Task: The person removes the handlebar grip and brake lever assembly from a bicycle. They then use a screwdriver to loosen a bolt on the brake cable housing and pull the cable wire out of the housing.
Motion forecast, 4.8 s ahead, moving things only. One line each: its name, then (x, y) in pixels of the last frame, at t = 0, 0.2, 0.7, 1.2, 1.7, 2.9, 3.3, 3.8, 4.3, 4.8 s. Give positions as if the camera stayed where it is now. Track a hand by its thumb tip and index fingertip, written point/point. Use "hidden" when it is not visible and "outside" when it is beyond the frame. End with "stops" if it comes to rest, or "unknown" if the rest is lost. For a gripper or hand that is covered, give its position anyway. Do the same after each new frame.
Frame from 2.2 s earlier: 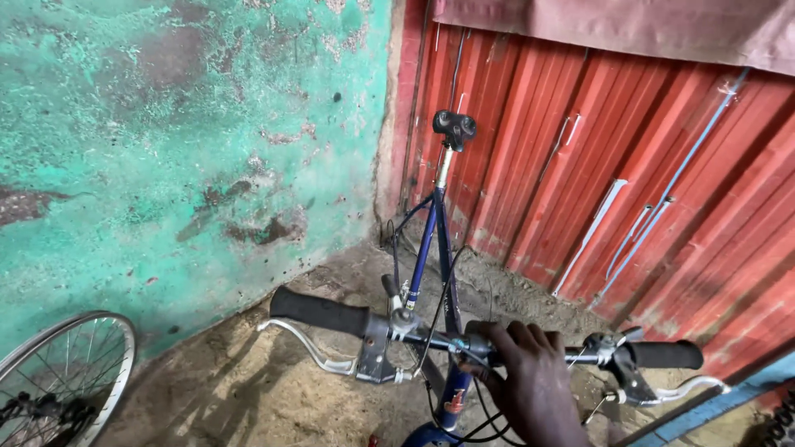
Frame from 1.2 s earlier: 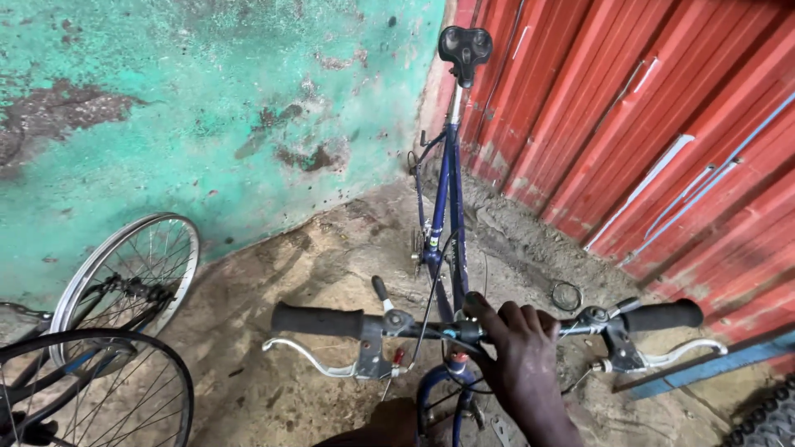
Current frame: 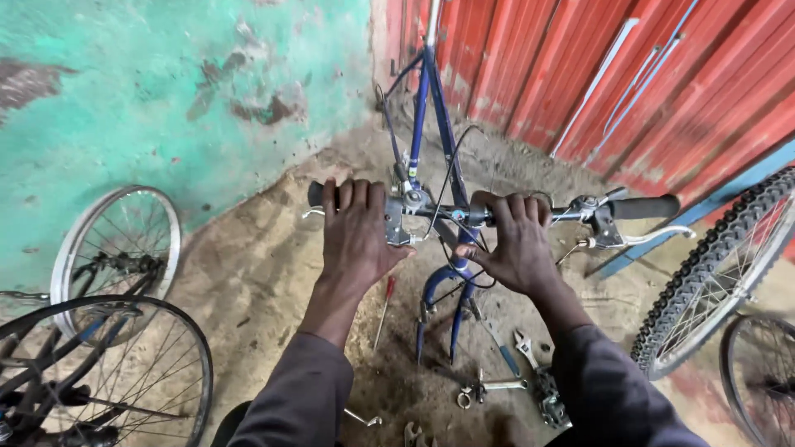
black brake cable with housing: (450, 171) (450, 171) (450, 171) (450, 171) (439, 198) (455, 217) (444, 251) (451, 253) (473, 217) (506, 191)
left hand: (407, 253)/(382, 196) (440, 243)/(375, 202) (438, 247)/(374, 202) (431, 260)/(380, 205) (426, 262)/(382, 201) (414, 270)/(379, 194) (412, 262)/(378, 187) (407, 268)/(367, 193) (402, 263)/(377, 204) (400, 261)/(375, 199)
right hand: (453, 254)/(482, 199) (473, 253)/(494, 193) (513, 231)/(502, 236) (457, 240)/(462, 237) (429, 288)/(424, 291) (483, 248)/(488, 230) (432, 256)/(435, 249) (446, 257)/(454, 253) (473, 231)/(501, 194) (491, 228)/(501, 207)

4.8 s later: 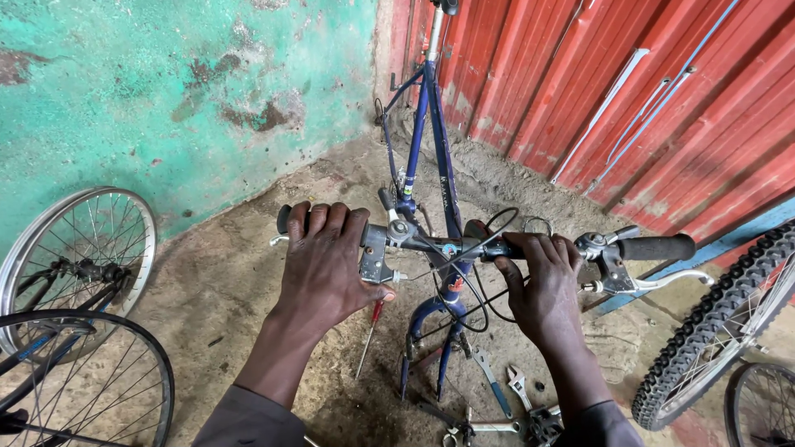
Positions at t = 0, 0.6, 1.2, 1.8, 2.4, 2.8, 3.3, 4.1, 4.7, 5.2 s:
blue bicycle frame with handlebar: (453, 230) (466, 213) (474, 206) (478, 218) (473, 226) (475, 220) (507, 222) (517, 215) (479, 226) (480, 228)
black rubber handlebar grip: (313, 223) (335, 213) (346, 216) (356, 231) (331, 245) (330, 245) (389, 232) (405, 237) (319, 264) (312, 269)
left hand: (387, 294)/(364, 220) (407, 288)/(382, 201) (433, 284)/(398, 210) (456, 297)/(409, 224) (424, 312)/(381, 240) (429, 319)/(378, 228) (478, 306)/(458, 229) (537, 296)/(468, 222) (442, 276)/(385, 265) (432, 283)/(381, 271)
right hand: (493, 261)/(505, 238) (505, 257)/(518, 241) (503, 252)/(528, 239) (519, 272)/(546, 258) (499, 278)/(524, 263) (498, 278)/(524, 255) (550, 277)/(574, 257) (564, 281)/(570, 260) (497, 286)/(518, 267) (495, 290)/(521, 277)

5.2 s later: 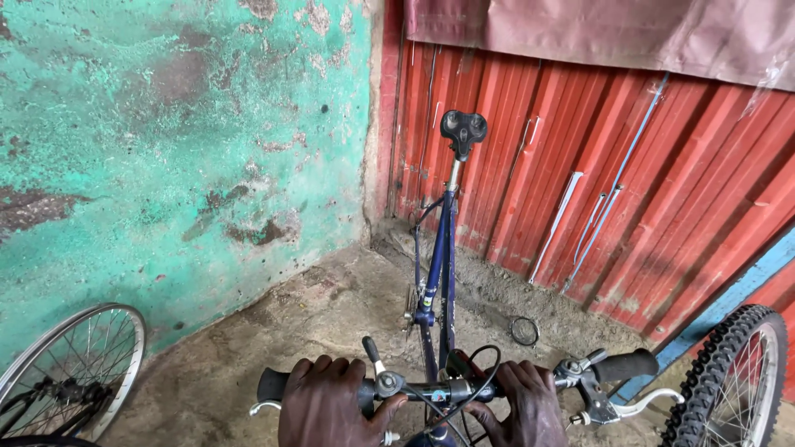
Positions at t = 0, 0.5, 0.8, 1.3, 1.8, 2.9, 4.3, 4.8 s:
blue bicycle frame with handlebar: (445, 341) (446, 342) (447, 343) (452, 354) (448, 357) (426, 371) (440, 390) (442, 391)
black brake cable with housing: (484, 381) (484, 381) (484, 381) (484, 381) (495, 375) (486, 356) outside outside
left hand: (403, 398)/(356, 387) (415, 393)/(363, 363) (408, 395)/(370, 374) (437, 385)/(412, 362) (438, 393)/(435, 386) (389, 359)/(411, 331) outside/(359, 440) outside/(353, 439)
right hand: (463, 402)/(489, 388) (470, 401)/(487, 367) (471, 399)/(483, 379) (499, 388)/(499, 353) (492, 339)/(481, 339) (501, 307)/(519, 338) outside/(390, 432) outside/(383, 436)

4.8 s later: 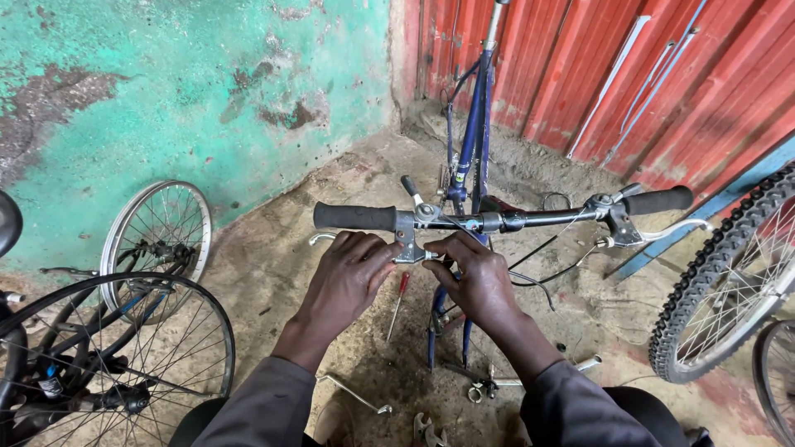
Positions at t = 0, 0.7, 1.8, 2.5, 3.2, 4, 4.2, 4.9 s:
blue bicycle frame with handlebar: (477, 209) (468, 211) (465, 209) (450, 214) (441, 215) (437, 212) stops
black brake cable with housing: (522, 277) (511, 275) (397, 291) (382, 351) (392, 358) (399, 363) (403, 339) (398, 331)
left hand: (394, 264)/(400, 250) (396, 261)/(401, 248) (356, 256)/(357, 202) (331, 239)/(312, 181) (335, 234)/(332, 211) (333, 227)/(329, 211) (335, 226)/(342, 232) (380, 260)/(380, 269)
right hand: (426, 258)/(425, 246) (422, 262)/(421, 248) (390, 289)/(382, 289) (385, 270)/(375, 292) (389, 276)/(396, 291) (391, 270)/(383, 300) (387, 272)/(372, 282) (383, 273)/(373, 282)

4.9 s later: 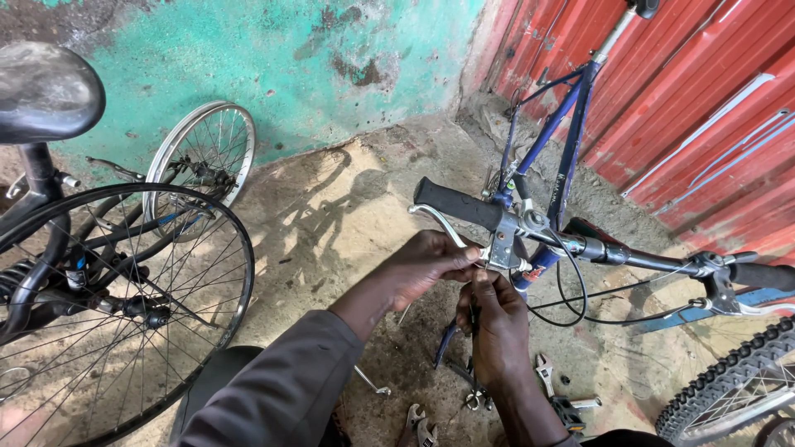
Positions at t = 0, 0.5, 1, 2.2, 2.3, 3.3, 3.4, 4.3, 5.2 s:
blue bicycle frame with handlebar: (553, 228) (553, 228) (553, 228) (561, 220) (562, 218) (580, 215) (581, 212) (573, 222) (563, 224)
black rubber handlebar grip: (458, 204) (458, 204) (458, 204) (462, 206) (461, 206) (467, 210) (468, 212) (369, 266) hidden
black brake cable with housing: (475, 335) (476, 337) (436, 353) (490, 342) (509, 336) stops
left hand: (478, 258)/(471, 266) (484, 253)/(481, 258) (462, 247)/(446, 241) (430, 185)/(426, 194) (433, 183)/(424, 195) (477, 229)/(461, 216) (496, 233)/(469, 220) (382, 274)/(370, 273) (304, 327)/(306, 312)
right hand: (479, 273)/(465, 279) (485, 276)/(475, 286) (484, 270)/(468, 269) (502, 267)/(502, 264) (493, 236)/(499, 224) (542, 243)/(548, 239) (537, 251)/(549, 239) (539, 246)/(563, 245) (534, 244)/(563, 248)

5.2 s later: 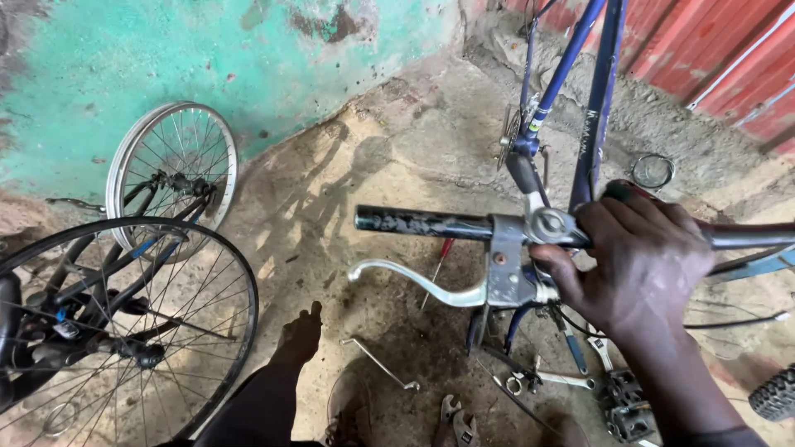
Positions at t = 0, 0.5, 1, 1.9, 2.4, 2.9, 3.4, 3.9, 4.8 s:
blue bicycle frame with handlebar: (581, 199) (594, 197) (627, 198) (600, 239) (586, 249) (580, 244) stops
black brake cable with housing: (522, 407) (522, 407) outside outside outside outside (410, 402) (410, 407) (460, 370)
left hand: (316, 328)/(316, 312) (354, 280)/(343, 265) (494, 319)/(493, 307) (403, 240)/(399, 219) (394, 236)/(391, 212) (390, 227)/(388, 203) (384, 226)/(382, 201) stops
right hand: (532, 244)/(583, 237) (528, 250)/(580, 246) (538, 249)/(581, 237) (535, 362)/(535, 345) (479, 317)/(454, 340) (464, 310)/(438, 336) (473, 309)/(439, 313) (467, 309)/(433, 315) (469, 325)/(465, 317)

